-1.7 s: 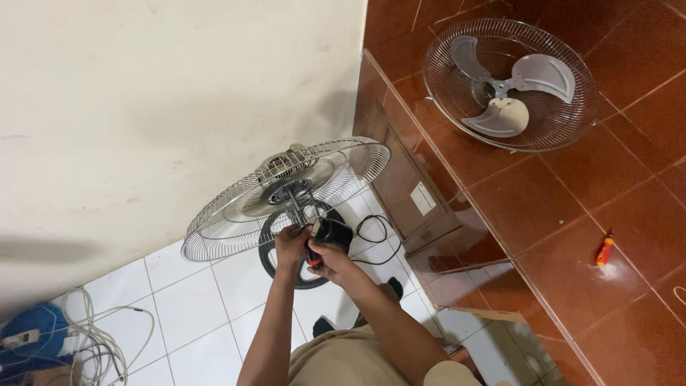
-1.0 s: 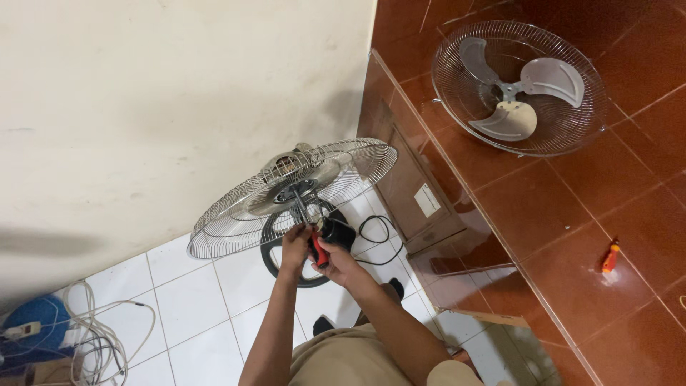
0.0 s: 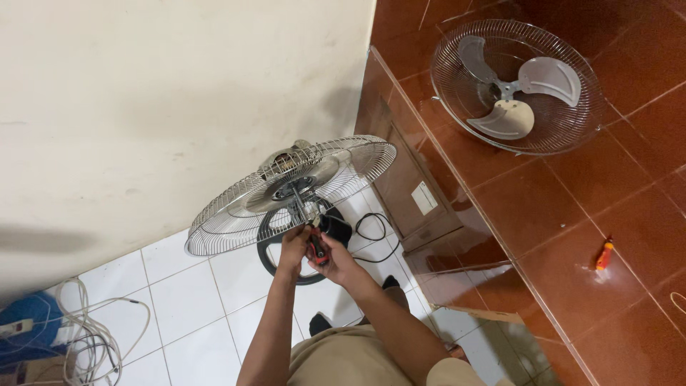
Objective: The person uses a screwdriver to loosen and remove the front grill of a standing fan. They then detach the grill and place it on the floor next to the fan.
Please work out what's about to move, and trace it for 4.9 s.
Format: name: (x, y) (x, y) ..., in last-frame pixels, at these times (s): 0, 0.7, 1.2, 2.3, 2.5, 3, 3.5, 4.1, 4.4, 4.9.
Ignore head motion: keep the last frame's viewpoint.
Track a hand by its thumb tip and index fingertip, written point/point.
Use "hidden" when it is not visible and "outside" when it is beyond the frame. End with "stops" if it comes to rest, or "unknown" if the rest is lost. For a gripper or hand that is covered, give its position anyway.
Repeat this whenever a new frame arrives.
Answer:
left hand: (308, 226)/(316, 230) (316, 228)/(309, 227) (310, 229)/(309, 224) (311, 230)/(310, 226) (311, 231)/(314, 228) (324, 221)/(315, 222) (315, 224)/(310, 225) (308, 226)/(307, 226) (296, 221)/(296, 218) (293, 209)/(299, 209)
right hand: (325, 235)/(316, 237) (318, 240)/(316, 242) (326, 239)/(314, 244) (325, 243)/(315, 245) (325, 241)/(317, 243) (328, 240)/(317, 244) (331, 235)/(323, 244) (318, 245)/(312, 250) (318, 247)/(316, 250) (320, 246)/(321, 251)

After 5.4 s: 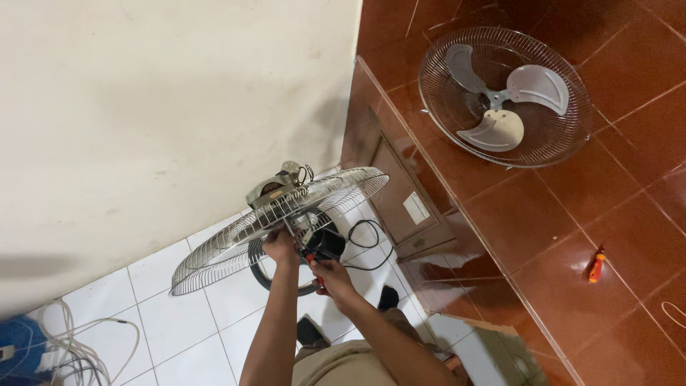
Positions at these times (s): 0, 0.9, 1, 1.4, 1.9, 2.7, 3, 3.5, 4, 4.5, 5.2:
red and black screwdriver: (310, 258) (308, 259) (309, 257) (312, 256) (315, 257) (320, 252) (319, 253) (321, 256) (322, 255) (324, 264) (329, 263)
left hand: (284, 228)/(286, 222) (284, 225)/(290, 223) (287, 227)/(290, 222) (285, 230)/(287, 225) (286, 227)/(290, 225) (283, 228)/(282, 228) (284, 229)/(282, 226) (284, 228)/(286, 225) (283, 231)/(287, 229) (300, 236)/(303, 233) (319, 248)/(321, 247)
right hand: (314, 262)/(317, 266) (307, 267)/(310, 266) (307, 267)/(311, 264) (311, 265)/(316, 262) (316, 262)/(317, 262) (318, 258)/(323, 257) (316, 260)/(321, 256) (317, 261)/(322, 258) (318, 260)/(323, 256) (321, 268)/(324, 261) (326, 267)/(334, 263)

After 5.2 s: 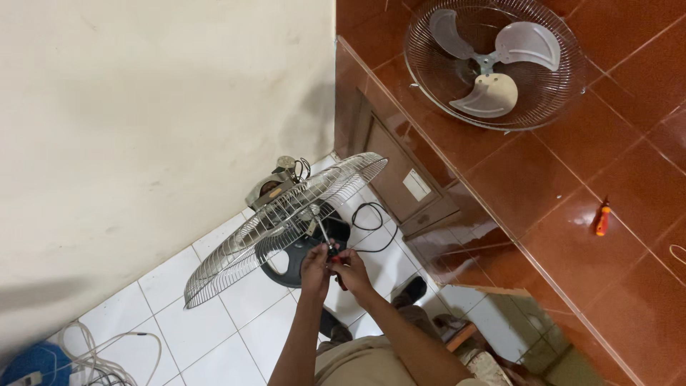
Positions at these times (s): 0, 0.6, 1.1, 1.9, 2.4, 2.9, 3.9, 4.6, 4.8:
red and black screwdriver: (334, 261) (372, 254) (412, 249) (402, 228) (397, 233) (434, 231) (499, 206) (493, 211) (495, 212)
left hand: (323, 246)/(325, 245) (363, 244)/(363, 242) (400, 237)/(401, 236) (399, 212)/(399, 212) (398, 213)/(399, 213) (441, 211)/(441, 215) (511, 195)/(508, 196) (505, 199)/(501, 200) (505, 199)/(502, 201)
right hand: (332, 265)/(340, 260) (371, 251)/(375, 250) (416, 235)/(413, 235) (414, 210)/(411, 207) (411, 214)/(406, 206) (456, 215)/(453, 210) (539, 199)/(542, 197) (534, 193)/(540, 190) (535, 195)/(539, 191)

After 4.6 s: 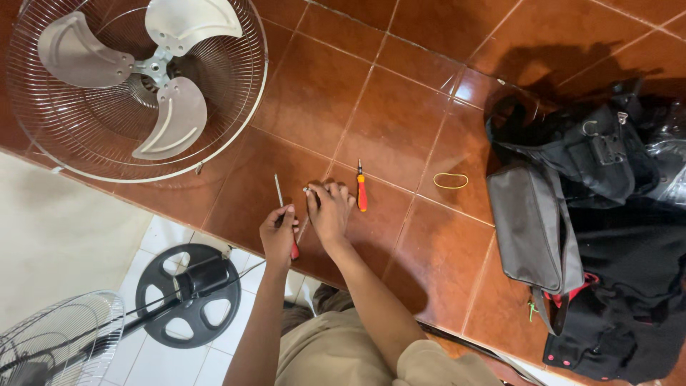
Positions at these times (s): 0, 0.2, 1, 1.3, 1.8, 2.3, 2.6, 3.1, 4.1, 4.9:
red and black screwdriver: (288, 227) (290, 228) (278, 257) (242, 310) outside outside outside outside outside outside
standing fan with wire rear grill: (54, 348) (54, 348) (54, 348) (54, 348) (54, 348) (54, 348) (54, 348) (54, 348) (54, 348) (90, 360)
small metal screw: (305, 190) (306, 190) (322, 194) stops
left hand: (291, 208)/(293, 208) (291, 210)/(294, 209) (273, 240)/(276, 235) (230, 290)/(235, 283) outside outside outside outside outside outside
right hand: (307, 193)/(311, 185) (310, 194)/(311, 188) (287, 243)/(293, 228) (239, 296)/(239, 293) outside outside outside outside outside outside

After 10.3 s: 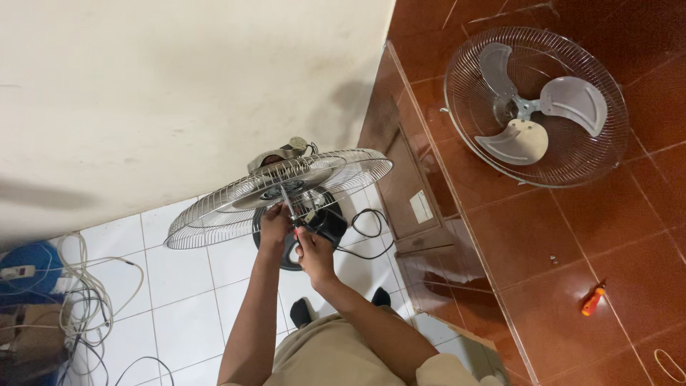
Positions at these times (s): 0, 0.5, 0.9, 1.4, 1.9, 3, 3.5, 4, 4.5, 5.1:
red and black screwdriver: (298, 229) (298, 229) (296, 233) (293, 237) (295, 235) (285, 237) stops
left hand: (286, 204)/(292, 202) (286, 203)/(292, 203) (286, 204)/(294, 205) (286, 204)/(294, 205) (285, 200)/(290, 205) (286, 206)/(293, 205) (281, 204)/(291, 209) (282, 215)/(286, 223) stops
right hand: (300, 228)/(297, 242) (296, 231)/(297, 241) (289, 236)/(297, 239) (304, 234)/(290, 239) (304, 236)/(291, 238) (292, 237)/(281, 240) (284, 240)/(281, 242) (285, 237)/(282, 240) (284, 237)/(283, 242) (298, 240)/(280, 248)

